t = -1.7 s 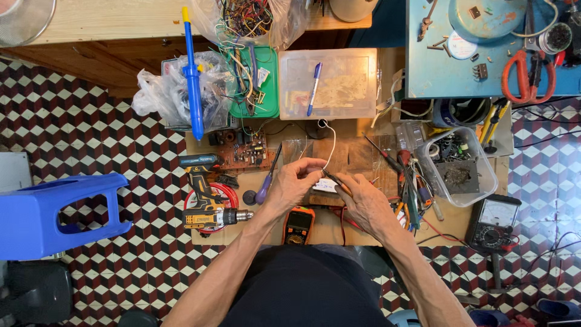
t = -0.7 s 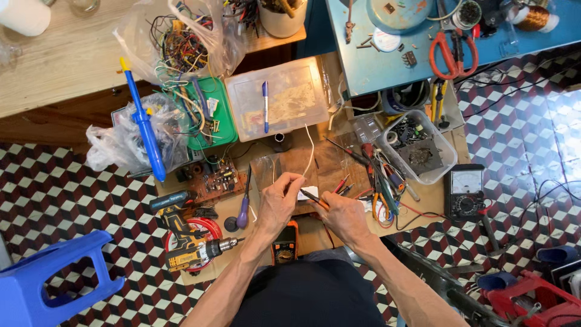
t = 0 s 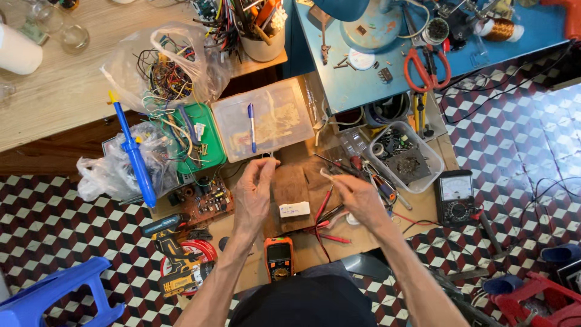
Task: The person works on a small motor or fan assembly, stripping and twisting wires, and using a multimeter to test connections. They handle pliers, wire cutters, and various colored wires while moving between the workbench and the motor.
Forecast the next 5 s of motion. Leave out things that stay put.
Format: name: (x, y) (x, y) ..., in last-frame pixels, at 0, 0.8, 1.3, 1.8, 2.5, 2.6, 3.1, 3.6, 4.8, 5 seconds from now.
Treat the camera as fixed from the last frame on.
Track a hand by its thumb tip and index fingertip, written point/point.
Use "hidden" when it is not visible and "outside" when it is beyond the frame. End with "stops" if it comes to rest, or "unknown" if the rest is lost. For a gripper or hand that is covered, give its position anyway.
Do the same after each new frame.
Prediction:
short white wire: (271, 158) (291, 244) (266, 274) (235, 281) (279, 237) (280, 231) (288, 217) (276, 207) (167, 232) (158, 237)
long looped white wire: (327, 176) (348, 204) stops
orange-handled wire cutters: (345, 176) (345, 176) (345, 176) (345, 176) (345, 176) (345, 176) (325, 185) (334, 182) stops
left hand: (271, 168)/(275, 165) (274, 247)/(278, 244) (257, 257)/(262, 255) (217, 272)/(224, 259) (275, 243)/(279, 236) (277, 236)/(280, 230) (286, 223)/(286, 218) (276, 211)/(276, 206) (149, 227)/(151, 220) (146, 232)/(148, 224)
right hand: (332, 185)/(326, 180) (325, 259)/(316, 260) (311, 278)/(306, 280) (324, 252)/(328, 249) (373, 217)/(380, 203) (375, 212)/(378, 202) (342, 193)/(346, 179) (378, 201)/(390, 186) (391, 199)/(400, 187) (390, 203)/(397, 195)

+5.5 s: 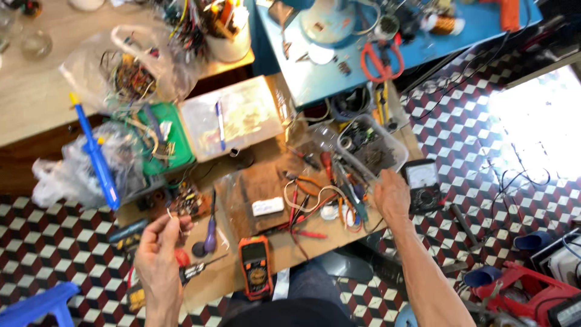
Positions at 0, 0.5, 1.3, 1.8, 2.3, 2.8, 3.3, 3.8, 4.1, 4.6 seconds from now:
short white wire: (176, 221) (268, 186) (258, 199) (235, 211) (240, 200) (284, 232) (269, 266) (268, 280) (281, 266) (234, 251)
left hand: (172, 224)/(174, 218) (269, 191)/(267, 187) (253, 191)/(249, 188) (232, 208)/(231, 204) (237, 204)/(236, 200) (275, 232)/(276, 227) (261, 273)/(261, 268) (263, 283)/(264, 276) (273, 276)/(274, 270) (233, 260)/(233, 258)
right hand: (376, 186)/(381, 173) (365, 184)/(373, 186) (338, 143)/(344, 129) (322, 149)/(333, 137) (331, 183)/(331, 184) (311, 235)/(306, 229) (275, 264)/(276, 259) (279, 278)/(278, 277) (300, 262)/(298, 257) (355, 200)/(363, 194)

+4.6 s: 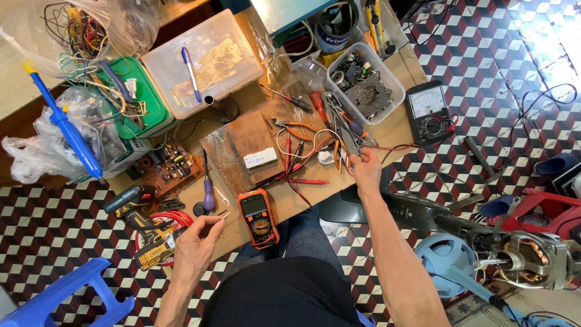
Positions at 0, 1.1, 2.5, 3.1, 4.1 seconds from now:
short white wire: (222, 215) (215, 210) (199, 205) (223, 203) (270, 160)
orange digital multimeter: (259, 219) (259, 219) (216, 168) (226, 161) (237, 147)
flat dark green sharpening stone: (349, 142) (371, 112) (363, 99) stops
steel forceps: hidden (370, 103) (382, 98) stops
left hand: (221, 224)/(222, 222) (215, 218)/(215, 220) (205, 163)/(213, 174) (215, 169)/(218, 177) (269, 154)/(271, 165)
right hand: (353, 156)/(362, 149) (386, 118)/(391, 117) (261, 175)/(255, 154) (330, 139)/(339, 130) (360, 108)/(366, 97)

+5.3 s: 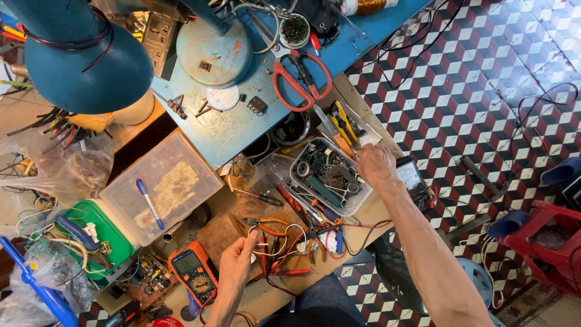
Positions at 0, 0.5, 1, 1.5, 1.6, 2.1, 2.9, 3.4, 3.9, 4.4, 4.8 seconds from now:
short white wire: (251, 234) (252, 236) (250, 245) (264, 259) (264, 262) (251, 248) (220, 314) outside outside outside outside
red-handled scissors: (300, 74) (300, 74) (300, 74) (300, 74) (293, 56) (306, 72) outside outside outside outside outside
yellow and black utility knife: (345, 123) (338, 119) (334, 110) (330, 123) (330, 126) (325, 144) stops
left hand: (253, 234)/(257, 254) (252, 234)/(257, 252) (250, 231)/(252, 253) (253, 255)/(259, 265) (255, 256)/(260, 258) (247, 251)/(258, 242) (208, 294)/(221, 285) outside outside outside outside
right hand: (358, 158)/(359, 152) (336, 130)/(348, 120) (335, 126)/(348, 117) (312, 89)/(318, 82) (305, 74)/(312, 62) (317, 84)/(326, 83) outside/(284, 307) outside outside outside outside

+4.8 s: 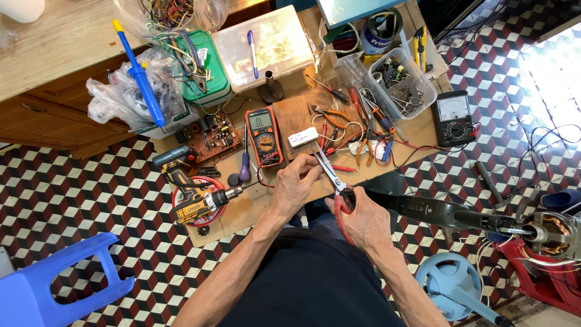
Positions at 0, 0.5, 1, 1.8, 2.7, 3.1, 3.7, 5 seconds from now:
short white wire: (313, 163) (314, 165) (314, 164) (299, 199) (299, 189) (307, 182) (370, 226) (469, 224)
red-handled scissors: (343, 195) (344, 196) (346, 195) (343, 208) (353, 144) (362, 116) stops
left hand: (319, 167)/(319, 166) (320, 169)/(322, 167) (321, 168)/(323, 167) (321, 161)/(330, 167) (313, 155)/(322, 147) (323, 147)/(321, 132) (398, 209)/(396, 192) (469, 233)/(459, 221)
right hand: (328, 202)/(350, 200) (327, 202)/(353, 197) (329, 203)/(354, 197) (335, 194)/(327, 211) (343, 148)/(364, 151) (348, 142)/(342, 142) (444, 192)/(433, 187) (516, 252)/(501, 239)

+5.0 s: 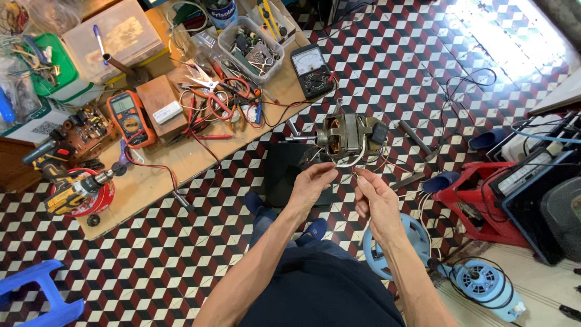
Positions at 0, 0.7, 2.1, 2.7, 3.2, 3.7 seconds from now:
short white wire: (338, 166) (337, 161) (343, 166) (348, 169) (356, 170) hidden
left hand: (334, 173)/(333, 167) (336, 166)/(336, 163) (309, 152)/(306, 147) (319, 164)/(320, 163) (324, 161)/(323, 168) (240, 112)/(243, 120)
right hand: (361, 178)/(354, 171) (356, 179)/(352, 177) (337, 169)/(335, 173) (340, 170)/(338, 173) (355, 175)/(348, 180) (294, 177)/(292, 174)

